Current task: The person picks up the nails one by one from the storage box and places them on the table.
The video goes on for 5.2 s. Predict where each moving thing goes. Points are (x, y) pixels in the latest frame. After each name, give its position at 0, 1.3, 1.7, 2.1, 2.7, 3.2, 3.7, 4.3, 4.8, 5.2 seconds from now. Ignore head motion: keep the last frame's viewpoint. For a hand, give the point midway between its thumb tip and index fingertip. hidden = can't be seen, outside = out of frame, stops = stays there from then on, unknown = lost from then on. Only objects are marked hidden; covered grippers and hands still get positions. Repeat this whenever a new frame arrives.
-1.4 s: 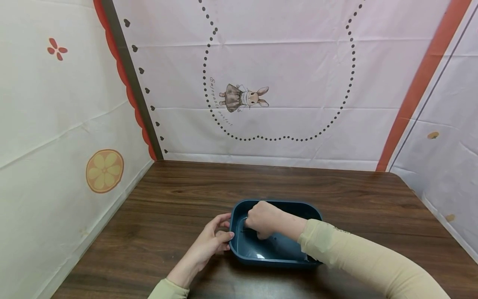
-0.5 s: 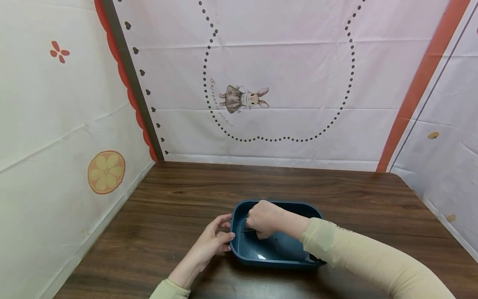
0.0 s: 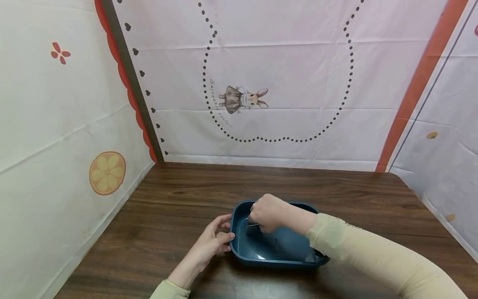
thin metal nail: (252, 225) hidden (298, 196) (315, 193) (335, 204) (344, 219) (343, 233) (343, 239) stops
right hand: (256, 225) (284, 203) (300, 199) (323, 198) (343, 210) (350, 226) (351, 240) (352, 246) stops

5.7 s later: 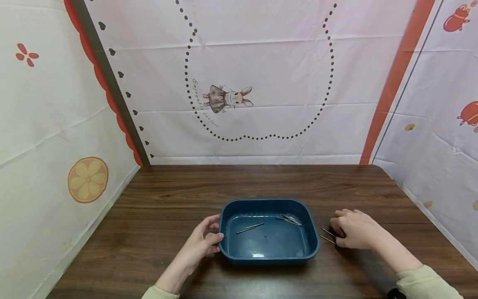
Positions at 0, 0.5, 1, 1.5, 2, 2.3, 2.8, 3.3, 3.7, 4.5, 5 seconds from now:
right hand: (338, 239) (337, 238) (336, 217) (333, 201) (324, 191) (318, 188) (294, 182) (272, 187) (256, 194) (239, 220) (236, 229)

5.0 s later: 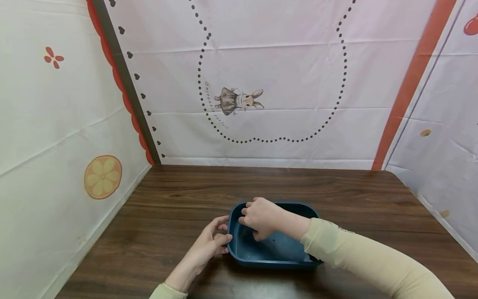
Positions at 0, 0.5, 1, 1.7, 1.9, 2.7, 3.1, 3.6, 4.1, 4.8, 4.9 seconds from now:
thin metal nail: hidden hidden hidden hidden hidden hidden hidden (258, 215) (272, 199) (294, 186) (297, 185)
right hand: (245, 230) (245, 236) (245, 236) (246, 236) (246, 236) (248, 239) (249, 233) (259, 215) (271, 198) (293, 188) (297, 186)

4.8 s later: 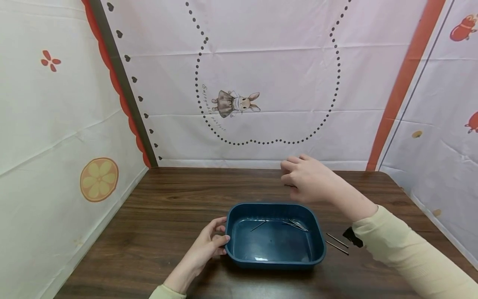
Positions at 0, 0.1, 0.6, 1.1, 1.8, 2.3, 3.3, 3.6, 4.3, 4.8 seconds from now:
thin metal nail: (290, 186) (293, 185) (308, 185) (325, 195) (339, 212) (338, 226) (338, 233) stops
right hand: (289, 188) (294, 187) (310, 186) (327, 196) (341, 214) (339, 228) (339, 235) (338, 236) (337, 235) (333, 232)

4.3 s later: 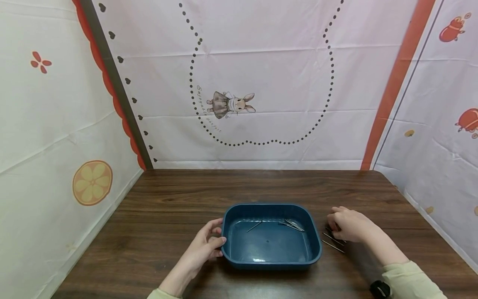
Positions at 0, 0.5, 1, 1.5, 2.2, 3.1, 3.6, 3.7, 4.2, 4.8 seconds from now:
right hand: (332, 234) (329, 231) (321, 214) (313, 200) (297, 184) (266, 191) (254, 205) (253, 208) (248, 216) (247, 224)

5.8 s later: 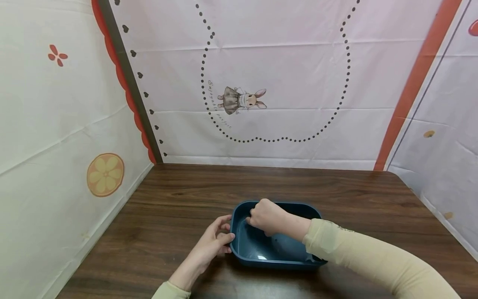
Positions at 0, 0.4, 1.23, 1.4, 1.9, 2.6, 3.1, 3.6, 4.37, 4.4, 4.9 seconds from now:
thin metal nail: hidden hidden hidden hidden hidden hidden hidden (270, 199) (290, 187) (291, 187) (310, 186)
right hand: (253, 227) (253, 228) (254, 229) (254, 229) (253, 230) (255, 231) (254, 212) (263, 196) (286, 187) (288, 187) (309, 188)

